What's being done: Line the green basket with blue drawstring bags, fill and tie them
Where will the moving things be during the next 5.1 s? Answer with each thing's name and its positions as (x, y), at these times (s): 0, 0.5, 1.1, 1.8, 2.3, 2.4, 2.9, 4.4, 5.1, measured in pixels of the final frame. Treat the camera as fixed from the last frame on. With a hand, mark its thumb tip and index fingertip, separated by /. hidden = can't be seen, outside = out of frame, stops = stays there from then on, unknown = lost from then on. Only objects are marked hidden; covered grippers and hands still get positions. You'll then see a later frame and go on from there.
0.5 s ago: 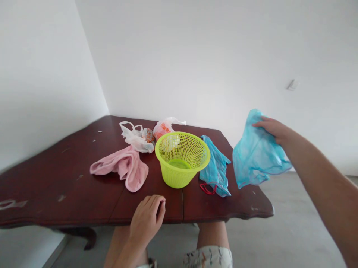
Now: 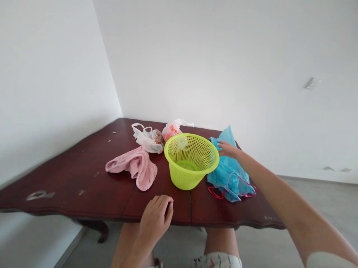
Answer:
left hand: (169, 203)/(172, 204) (170, 203)/(172, 203) (169, 203)/(172, 203) (169, 203)/(172, 203) (168, 201)/(169, 199) (159, 195)/(161, 192) (140, 189)/(141, 185) (140, 200)/(143, 194) (142, 194)/(143, 190)

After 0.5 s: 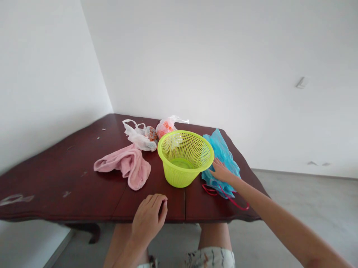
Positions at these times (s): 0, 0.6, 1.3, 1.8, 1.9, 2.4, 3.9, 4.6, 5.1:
left hand: (164, 202)/(166, 202) (163, 202)/(166, 202) (163, 202)/(166, 201) (162, 200)/(163, 197) (152, 194)/(154, 191) (132, 189)/(133, 185) (133, 200)/(136, 193) (134, 194)/(135, 189) (133, 190)/(134, 187)

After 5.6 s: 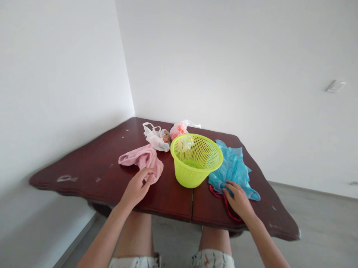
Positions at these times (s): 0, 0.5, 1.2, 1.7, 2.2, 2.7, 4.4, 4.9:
blue plastic bag with red drawstring: (233, 170) (233, 170) (233, 170) (233, 170) (237, 175) (244, 195) (244, 145) (204, 147)
pink towel: (144, 160) (144, 160) (140, 161) (121, 145) (120, 151) (119, 166) stops
left hand: (154, 175)/(155, 175) (159, 159)/(159, 155) (139, 161)/(141, 151) (117, 142)/(107, 133) unknown
right hand: (224, 188)/(222, 185) (226, 191)/(227, 188) (225, 194)/(227, 190) (225, 193)/(227, 187) (235, 191)/(234, 191) (224, 180)/(224, 184) unknown

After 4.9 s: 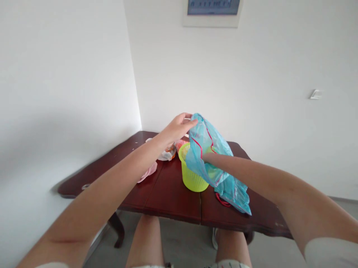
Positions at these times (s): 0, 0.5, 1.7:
blue plastic bag with red drawstring: (207, 151) (203, 157) (202, 159)
left hand: (200, 120)/(196, 120) (199, 153)/(190, 158) (193, 146)/(193, 149)

